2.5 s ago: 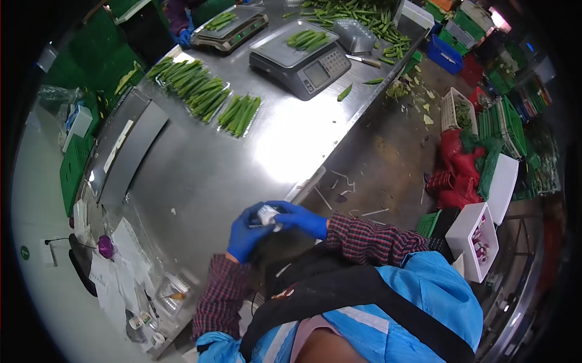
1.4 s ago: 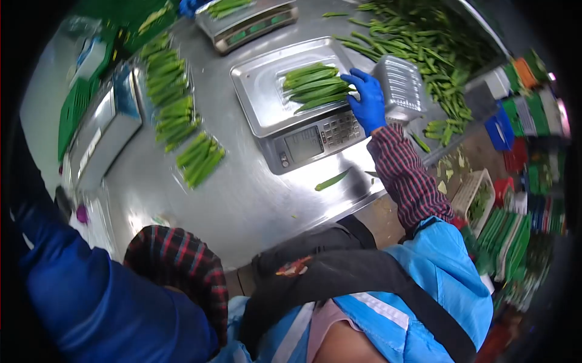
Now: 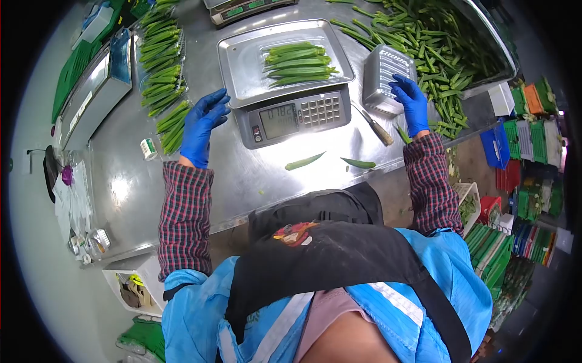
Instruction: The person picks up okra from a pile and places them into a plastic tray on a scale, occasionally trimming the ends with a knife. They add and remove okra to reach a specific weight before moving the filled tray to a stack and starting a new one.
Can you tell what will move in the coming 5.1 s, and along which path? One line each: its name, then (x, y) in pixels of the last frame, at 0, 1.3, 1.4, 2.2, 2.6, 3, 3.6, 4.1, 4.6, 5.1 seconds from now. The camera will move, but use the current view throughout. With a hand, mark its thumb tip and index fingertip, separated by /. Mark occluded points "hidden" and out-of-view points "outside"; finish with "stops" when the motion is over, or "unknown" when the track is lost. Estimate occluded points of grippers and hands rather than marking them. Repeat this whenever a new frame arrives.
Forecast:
clear tray filled with okra: (297, 64) (174, 128) stops
clear plastic tray: hidden hidden hidden (391, 80) (373, 60) (303, 52) (299, 56) stops
handful of okra: hidden hidden hidden hidden hidden (384, 45) (390, 46) (296, 35) (298, 52) (298, 53)
left hand: (221, 104)/(223, 91) (153, 144)/(147, 137) (152, 144)/(146, 137) (317, 72)/(318, 55) (367, 62)/(379, 59) (325, 64)/(328, 50) (293, 57)/(293, 48) (254, 41)/(239, 32) (294, 64)/(265, 37) (295, 69)/(280, 36)
right hand: (395, 87)/(394, 76) (193, 119)/(193, 104) (193, 116)/(188, 101) (399, 106)/(402, 103) (408, 66)/(403, 50) (389, 54)/(388, 32) (395, 49)/(398, 37) (320, 36)/(306, 18) (323, 50)/(322, 27) (321, 61)/(318, 49)

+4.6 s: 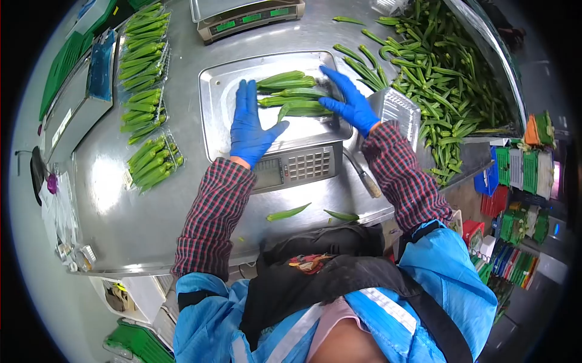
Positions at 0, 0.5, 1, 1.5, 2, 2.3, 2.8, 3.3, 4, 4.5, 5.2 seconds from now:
okra pod: hidden hidden hidden hidden hidden hidden (363, 28) (271, 113) (289, 114) (289, 114) (302, 111)
left hand: (284, 119)/(253, 81) (285, 122)/(270, 80) (282, 115)/(287, 103) (288, 124)/(286, 88) (291, 115)/(284, 79) (281, 105)/(270, 76) (250, 110)/(241, 93) (270, 119)/(256, 96) (234, 144)/(212, 121) (240, 141)/(241, 130) (270, 112)/(261, 115)
right hand: (320, 103)/(324, 69) (316, 113)/(315, 98) (322, 86)/(327, 77) (314, 103)/(305, 93) (379, 67)/(376, 58) (354, 57)/(354, 41) (360, 39)/(360, 23) (274, 119)/(263, 91) (326, 82)/(320, 66) (371, 136)/(365, 125) (367, 181)/(372, 173)

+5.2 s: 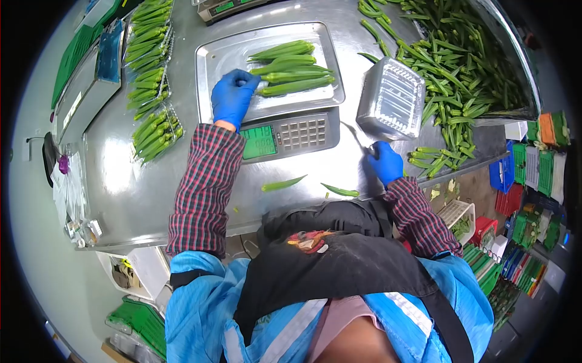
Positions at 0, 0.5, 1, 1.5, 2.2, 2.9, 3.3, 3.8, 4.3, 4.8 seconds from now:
curved knife: (366, 148) (387, 123) (351, 187) (376, 171) (373, 166) (369, 162) stops
okra pod: (289, 76) (305, 145) (312, 221) (315, 197) hidden hidden hidden hidden hidden hidden
okra pod: hidden hidden hidden hidden hidden (399, 42) (275, 61) (273, 67) (273, 67) hidden
left hand: (258, 78)/(251, 82) (301, 108)/(308, 109) (331, 201)/(332, 197) (329, 171)/(325, 162) (298, 77)/(297, 47) (235, 68)/(232, 51) (233, 93)/(232, 77) (214, 111)/(211, 93) (230, 93)/(227, 72) (299, 95)/(297, 55)
right hand: (368, 155)/(374, 147) (378, 151)/(382, 138) (352, 191)/(345, 183) (379, 181)/(379, 163) (306, 76)/(300, 60) (391, 41)/(396, 37) (295, 63)/(288, 47) (356, 56)/(352, 47) (372, 83)/(368, 69) (304, 109)/(311, 61)

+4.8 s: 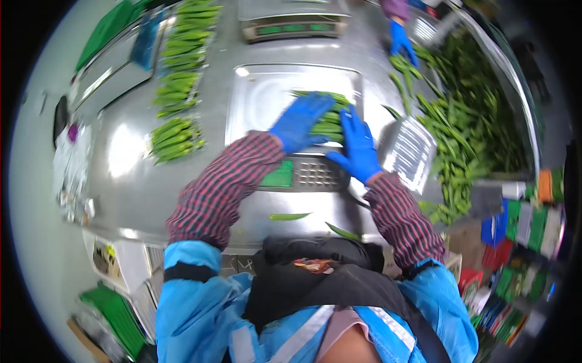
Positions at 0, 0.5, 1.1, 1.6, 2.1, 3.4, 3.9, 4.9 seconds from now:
clear plastic tray: (323, 117) (329, 114) (324, 119) (207, 91) (128, 126) (138, 123) stops
clear plastic tray: hidden hidden hidden hidden hidden (410, 156) (342, 106) (317, 112)
left hand: (326, 140)/(333, 102) (296, 114)/(279, 93) (282, 118)/(272, 96) (159, 95)/(156, 81) (107, 139)/(104, 131) (421, 166)/(455, 147) (341, 134)/(352, 126) (348, 144)/(361, 128)
right hand: (327, 153)/(344, 111) (364, 125)/(371, 110) (361, 128)/(366, 114) (231, 77)/(232, 70) (161, 103)/(164, 93) (400, 189)/(403, 189) (448, 152)/(454, 133) (435, 139)/(433, 124)

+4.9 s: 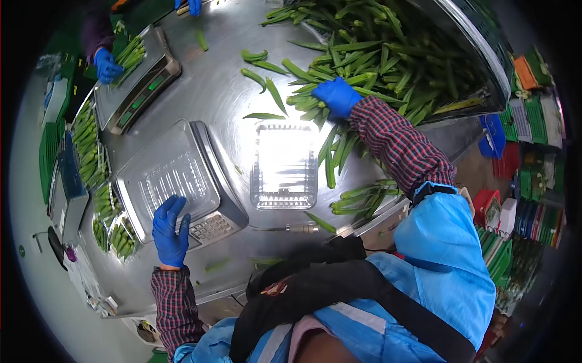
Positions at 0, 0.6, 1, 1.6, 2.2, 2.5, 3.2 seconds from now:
handful of okra: (314, 96) (290, 41) (169, 174) (177, 179) (184, 175) (189, 174) (185, 177)
left hand: (186, 217)/(183, 200) (154, 222)/(127, 212) (141, 214)/(120, 194) (172, 221)/(132, 193) (161, 209)/(143, 177) (175, 209)/(151, 172) (161, 208)/(158, 197)
right hand: (329, 111)/(316, 97) (304, 60)/(300, 26) (168, 192)/(151, 180) (176, 160)/(175, 145) (180, 154)/(173, 146) stops

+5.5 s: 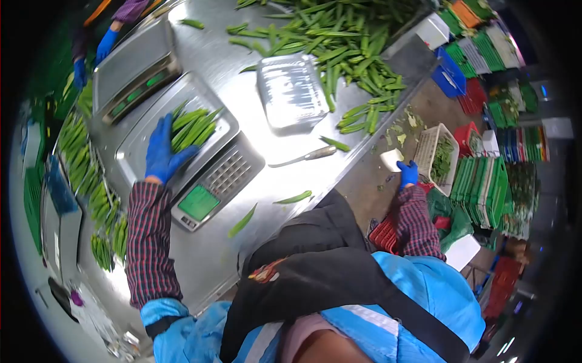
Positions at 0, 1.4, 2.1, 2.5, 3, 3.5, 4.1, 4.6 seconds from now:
okra pod: hidden (163, 117) (200, 44) (224, 79) (181, 126) (210, 108) hidden hidden
left hand: (193, 148)/(168, 115) (163, 197)/(146, 186) (135, 204)/(122, 191) (158, 154)/(135, 135) (189, 149)/(160, 119) (188, 152)/(163, 121) (159, 156)/(138, 139) (153, 183)/(136, 172)
right hand: (399, 158)/(405, 154) (179, 121)/(163, 109) (199, 49)/(193, 39) (225, 94)/(217, 86) (192, 131)/(187, 121) (223, 112)/(218, 102) (344, 77)/(341, 58) (323, 49)/(323, 39)

